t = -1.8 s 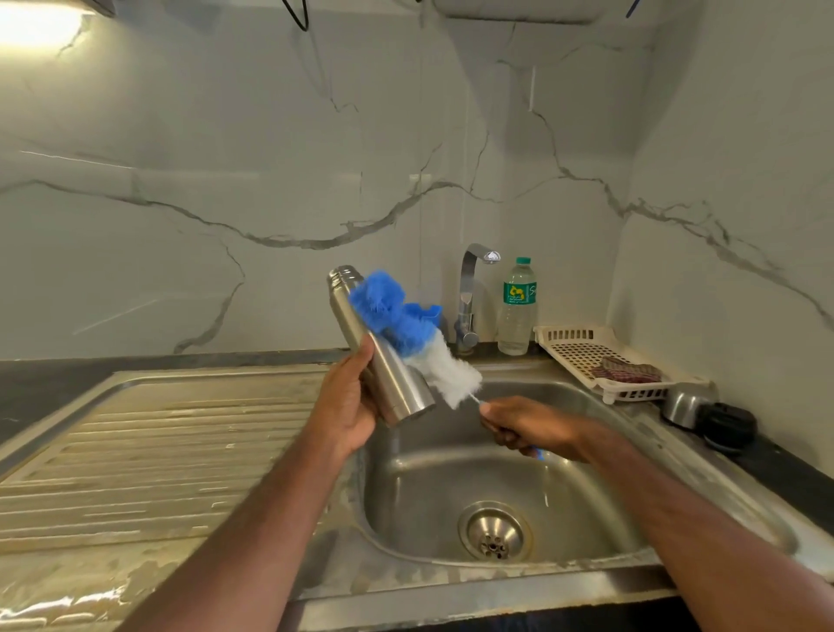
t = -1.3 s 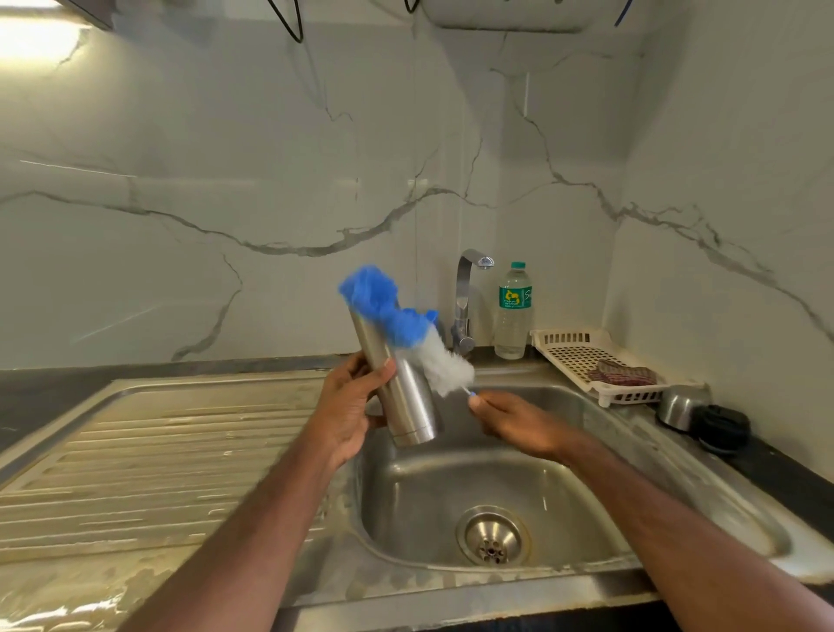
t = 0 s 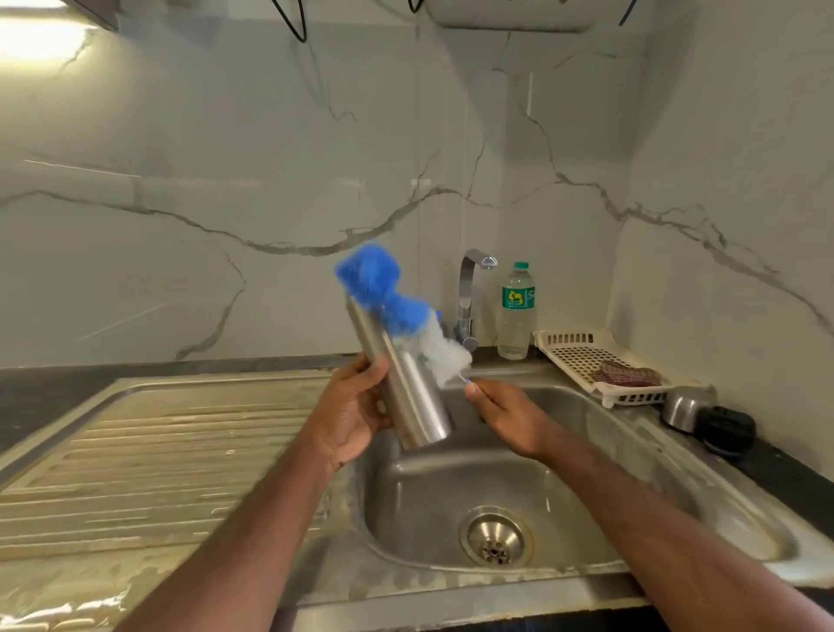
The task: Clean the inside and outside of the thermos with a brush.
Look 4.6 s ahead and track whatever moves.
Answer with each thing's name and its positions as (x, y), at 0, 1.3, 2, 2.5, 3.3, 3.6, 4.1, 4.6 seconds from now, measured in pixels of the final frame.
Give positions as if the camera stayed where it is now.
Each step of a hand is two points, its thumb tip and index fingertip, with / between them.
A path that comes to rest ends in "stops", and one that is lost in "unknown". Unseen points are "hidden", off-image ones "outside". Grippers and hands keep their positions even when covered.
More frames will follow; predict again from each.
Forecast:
stainless steel thermos: (397, 371) (410, 365) (378, 357) (383, 358) (416, 366) (456, 391) (480, 417) (432, 391)
blue and white bottle brush: (430, 341) (435, 320) (441, 366) (436, 345) (456, 346) (480, 339) (479, 331) (474, 314)
left hand: (399, 361)/(404, 356) (412, 364)/(418, 362) (373, 344)/(389, 346) (393, 358)/(389, 349) (436, 376)/(397, 347) (464, 395)/(432, 379) (488, 467)/(475, 383) (451, 422)/(421, 372)
right hand: (465, 384)/(476, 415) (464, 378)/(470, 407) (484, 402)/(499, 430) (476, 389)/(489, 423) (486, 370)/(472, 402) (494, 406)/(499, 410) (495, 411)/(516, 408) (524, 363)/(516, 379)

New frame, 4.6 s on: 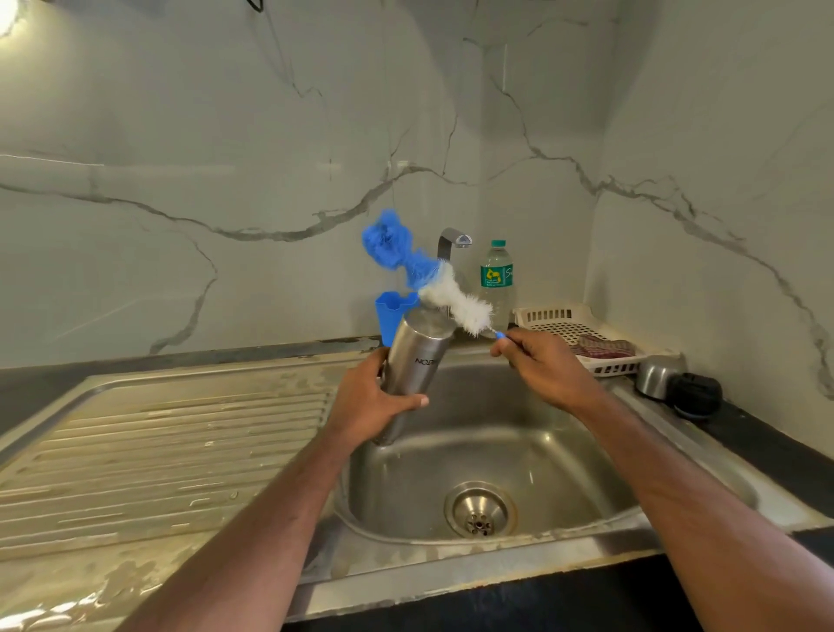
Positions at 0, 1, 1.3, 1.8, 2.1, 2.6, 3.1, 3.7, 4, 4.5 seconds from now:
stainless steel thermos: (410, 373) (406, 391) (405, 391) (422, 394) (418, 398) (407, 392) (417, 389) (357, 347) (253, 341) (31, 461)
blue and white bottle brush: (450, 293) (456, 320) (468, 323) (457, 323) (456, 324) (471, 329) (457, 319) (425, 346) (336, 363) (172, 426)
left hand: (430, 401)/(399, 355) (428, 413)/(396, 372) (427, 412)/(394, 373) (441, 418)/(411, 378) (436, 422)/(408, 379) (430, 406)/(398, 366) (433, 414)/(403, 370) (389, 352)/(347, 339) (283, 347)/(240, 328) (52, 472)/outside
right hand: (500, 340)/(492, 357) (513, 341)/(522, 364) (527, 343)/(534, 366) (517, 343)/(520, 358) (514, 342)/(518, 359) (528, 342)/(532, 363) (512, 344)/(513, 365) (474, 367)/(487, 391) (393, 387)/(406, 408) (246, 439)/(268, 447)

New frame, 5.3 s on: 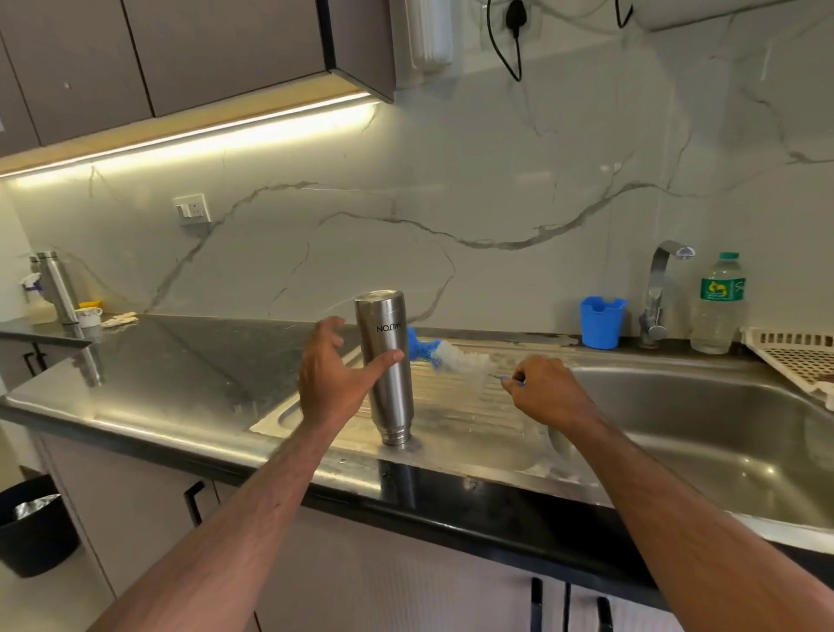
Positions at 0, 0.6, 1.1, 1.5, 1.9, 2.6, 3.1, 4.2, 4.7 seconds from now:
stainless steel thermos: (386, 367) (421, 380) stops
blue and white bottle brush: (456, 358) (622, 349) outside outside outside (683, 347) (667, 362) (669, 362) (675, 372)
black thermos stopper: outside outside outside outside outside (605, 343) (574, 346) (598, 350) (585, 346)
left hand: (401, 354)/(345, 321) (613, 354)/(585, 363) outside outside outside (616, 344)/(608, 340) (584, 345)/(570, 340) (602, 350)/(591, 343) (592, 349)/(583, 338)
right hand: (502, 379)/(515, 394) (695, 382)/(703, 397) outside outside outside (752, 385)/(764, 412) (734, 392)/(757, 419) (730, 406)/(718, 415) (734, 409)/(735, 423)

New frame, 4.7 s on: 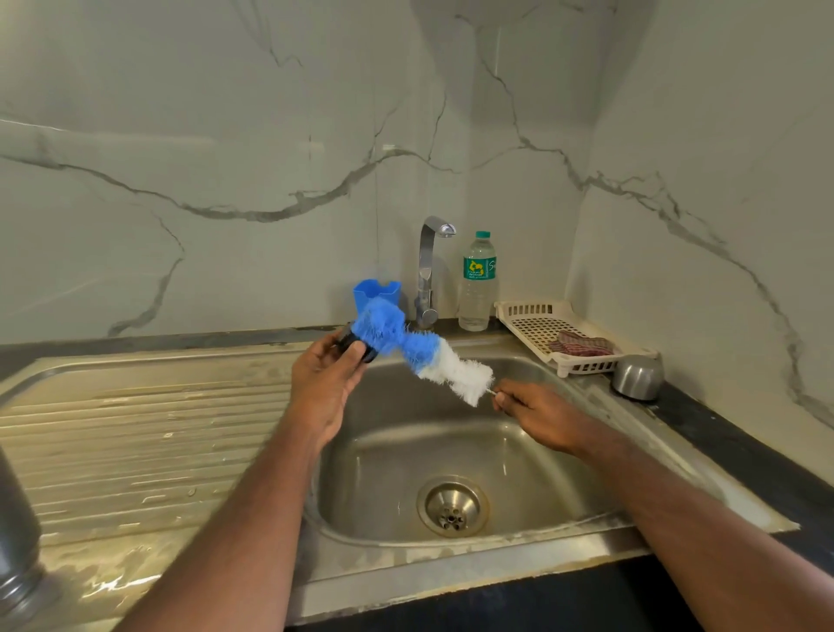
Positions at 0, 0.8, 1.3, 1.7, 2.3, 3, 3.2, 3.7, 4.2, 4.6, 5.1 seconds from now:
blue and white bottle brush: (447, 365) (458, 350) (448, 353) (459, 360) (457, 354) (463, 361) (449, 354) (461, 368) (449, 350) (462, 359) (460, 355)
black thermos stopper: (357, 344) (373, 342) (368, 348) (363, 350) (369, 350) (359, 349) (381, 357) (350, 353) (381, 356) (363, 351) (381, 357)
left hand: (362, 350)/(353, 336) (377, 347)/(371, 332) (373, 349)/(364, 335) (384, 364)/(362, 333) (389, 365)/(368, 334) (383, 360)/(361, 336) (400, 371)/(380, 345) (377, 364)/(353, 341) (401, 369)/(379, 345) (385, 365)/(362, 337) (395, 381)/(377, 341)
right hand: (498, 395)/(500, 412) (503, 387)/(501, 401) (496, 390)/(485, 397) (510, 390)/(506, 402) (506, 389)/(498, 396) (512, 389)/(500, 391) (498, 388)/(488, 390) (510, 392)/(504, 400) (497, 383)/(483, 380) (509, 385)/(499, 390) (507, 386)/(498, 390)

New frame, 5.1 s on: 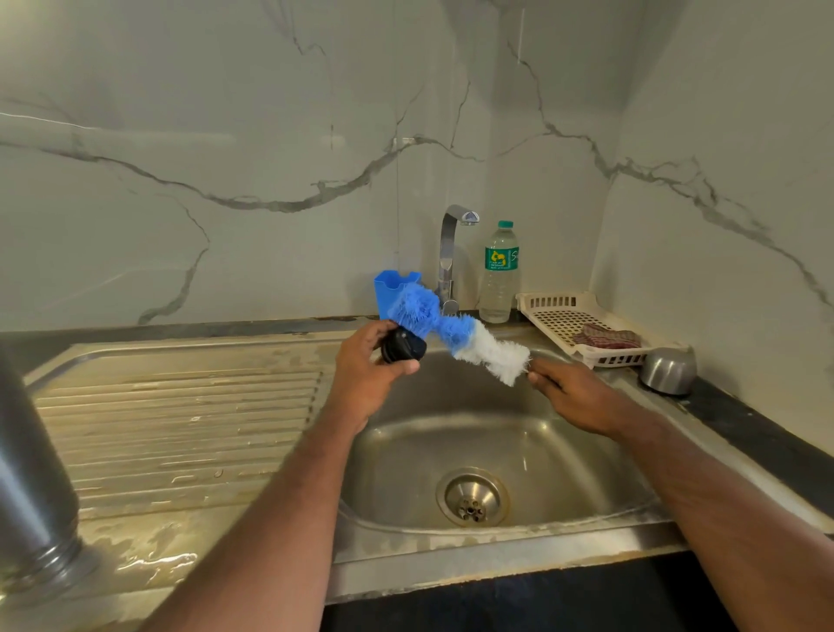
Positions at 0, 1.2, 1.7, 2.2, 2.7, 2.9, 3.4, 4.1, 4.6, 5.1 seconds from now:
blue and white bottle brush: (482, 345) (487, 354) (475, 351) (477, 350) (475, 342) (471, 344) (484, 343) (483, 347) (465, 337) (466, 345)
black thermos stopper: (403, 345) (382, 338) (387, 348) (384, 348) (397, 343) (398, 348) (381, 342) (378, 340) (391, 341) (381, 346)
left hand: (417, 370)/(398, 330) (401, 362)/(382, 323) (391, 340)/(389, 335) (376, 342)/(383, 341) (386, 333)/(394, 334) (386, 337)/(394, 339) (379, 332)/(381, 322) (395, 348)/(375, 329) (401, 343)/(385, 327) (398, 345)/(384, 329)
right hand: (530, 377)/(521, 382) (537, 380)/(527, 384) (524, 380)/(524, 392) (524, 376)/(519, 382) (524, 370)/(516, 378) (519, 373)/(508, 379) (534, 370)/(523, 374) (535, 371)/(529, 377) (513, 370)/(508, 379) (517, 371)/(519, 383)

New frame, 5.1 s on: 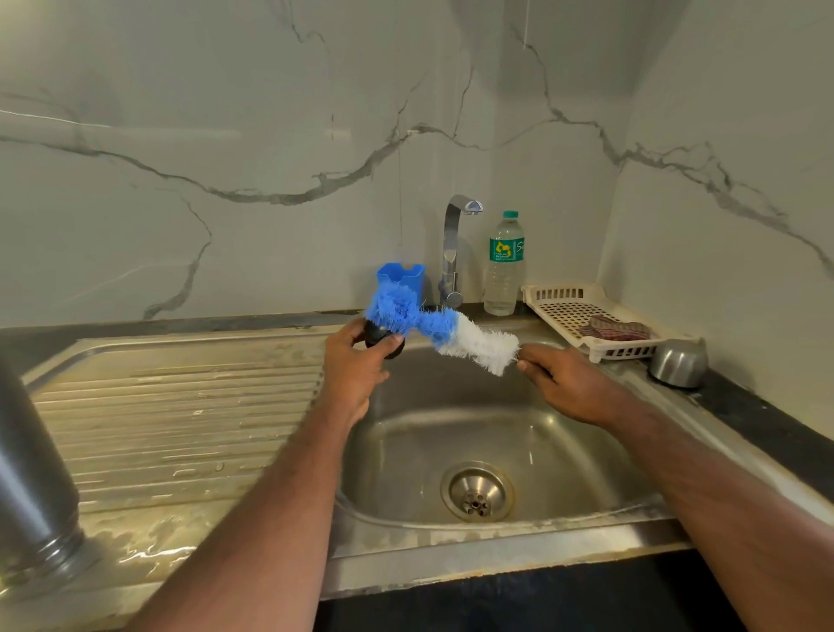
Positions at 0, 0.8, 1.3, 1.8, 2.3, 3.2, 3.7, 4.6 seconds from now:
blue and white bottle brush: (469, 337) (466, 347) (482, 342) (477, 341) (474, 337) (483, 335) (479, 329) (487, 325)
black thermos stopper: (383, 339) (382, 345) (383, 338) (377, 343) (386, 337) (390, 336) (384, 311) (389, 325)
left hand: (400, 338)/(386, 321) (415, 356)/(396, 335) (405, 348)/(371, 328) (394, 341)/(382, 333) (394, 336)/(390, 332) (402, 359)/(387, 314) (371, 314)/(388, 313) (377, 311)/(393, 321)
right hand: (521, 364)/(523, 376) (518, 372)/(519, 384) (533, 368)/(529, 379) (531, 365)/(533, 377) (526, 365)/(520, 373) (537, 359)/(538, 375) (527, 362)/(520, 375) (535, 353)/(534, 362)

